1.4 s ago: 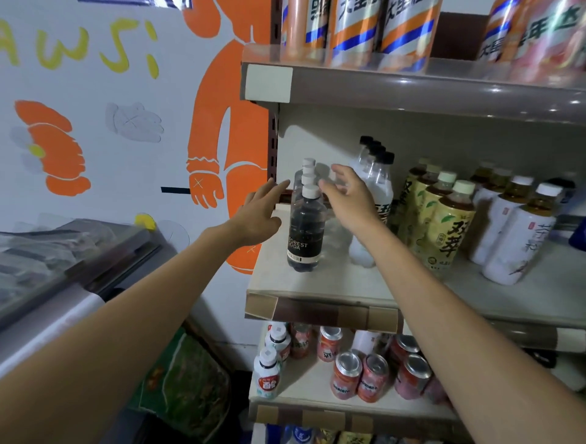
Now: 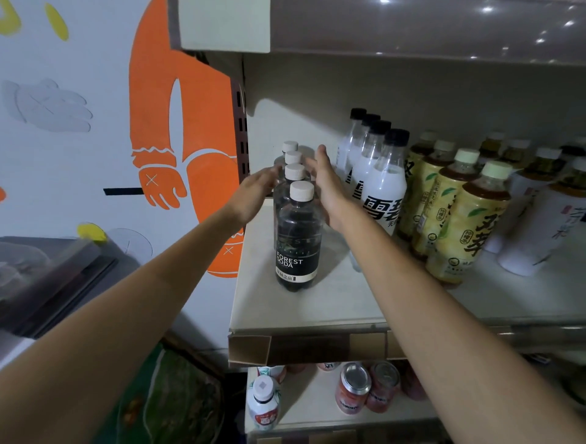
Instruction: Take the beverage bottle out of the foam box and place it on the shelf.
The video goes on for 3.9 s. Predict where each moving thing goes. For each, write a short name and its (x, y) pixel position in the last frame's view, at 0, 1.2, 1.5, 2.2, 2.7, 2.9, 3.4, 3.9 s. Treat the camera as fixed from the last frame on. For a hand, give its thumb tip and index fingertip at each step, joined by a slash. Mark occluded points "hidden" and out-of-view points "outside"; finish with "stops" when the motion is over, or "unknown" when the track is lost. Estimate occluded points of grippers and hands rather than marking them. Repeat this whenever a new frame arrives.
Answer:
left hand: (273, 166)/(287, 168) (280, 207)/(281, 180) (267, 215)/(272, 185) (531, 384)/(504, 309) outside outside outside (565, 276)/(548, 223)
right hand: (320, 144)/(293, 158) (318, 199)/(305, 202) (328, 215)/(318, 215) (564, 358)/(543, 333) outside outside outside outside

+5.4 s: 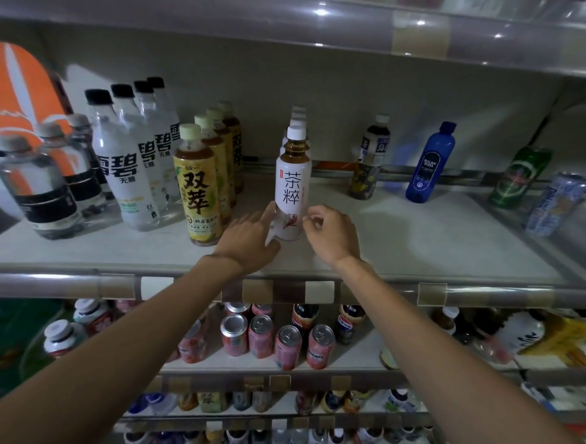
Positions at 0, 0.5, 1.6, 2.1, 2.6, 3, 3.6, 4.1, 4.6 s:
left hand: (280, 240)/(277, 200) (311, 253)/(319, 221) outside outside outside outside outside outside outside
right hand: (304, 215)/(303, 211) (321, 241)/(328, 213) outside outside outside outside outside outside outside

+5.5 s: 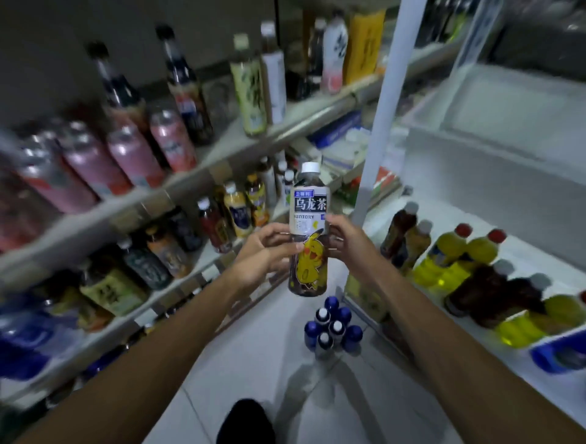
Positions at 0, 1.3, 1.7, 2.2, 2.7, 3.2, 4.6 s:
oolong tea bottle with white cap: (309, 233) outside outside outside outside outside outside

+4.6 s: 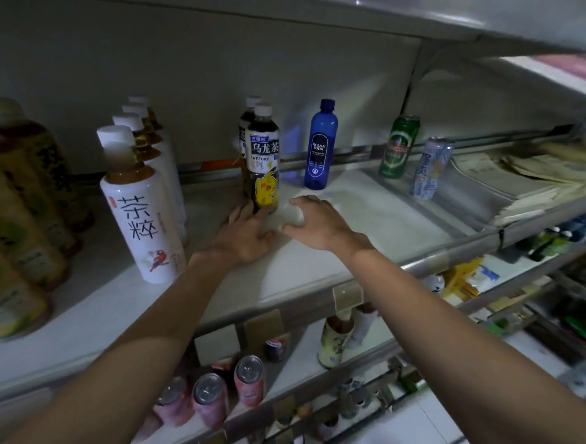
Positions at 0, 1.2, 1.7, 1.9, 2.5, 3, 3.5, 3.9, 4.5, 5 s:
left hand: (280, 231)/(275, 202) outside outside outside outside outside outside outside outside outside
right hand: (283, 227)/(293, 201) outside outside outside outside outside outside outside outside outside

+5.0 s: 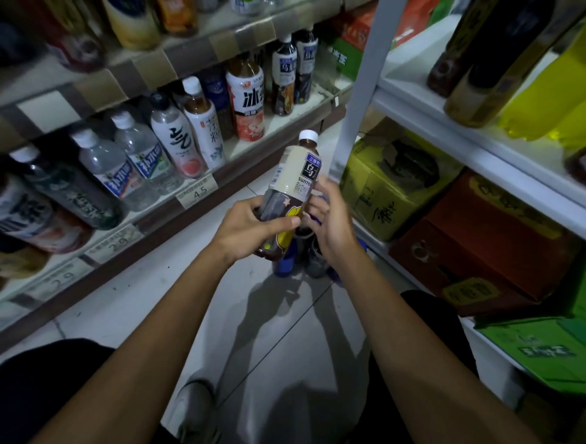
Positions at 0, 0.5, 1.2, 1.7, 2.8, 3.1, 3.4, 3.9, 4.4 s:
oolong tea bottle with white cap: (287, 196) (282, 170) hidden hidden hidden hidden hidden hidden hidden
left hand: (297, 220)/(288, 207) (285, 196)/(282, 182) unknown
right hand: (308, 181)/(301, 186) (284, 178)/(283, 171) unknown

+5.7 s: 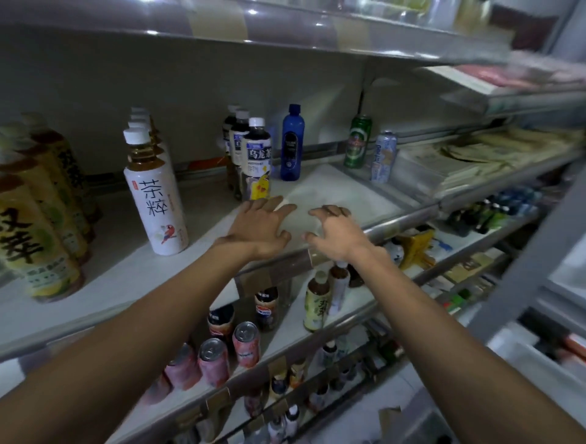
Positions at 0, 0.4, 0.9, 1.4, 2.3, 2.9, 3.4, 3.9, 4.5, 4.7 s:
left hand: (288, 231)/(294, 200) (351, 337)/(364, 299) outside outside outside outside outside outside outside outside
right hand: (303, 233)/(310, 209) (382, 357)/(393, 324) outside outside outside outside outside outside outside outside

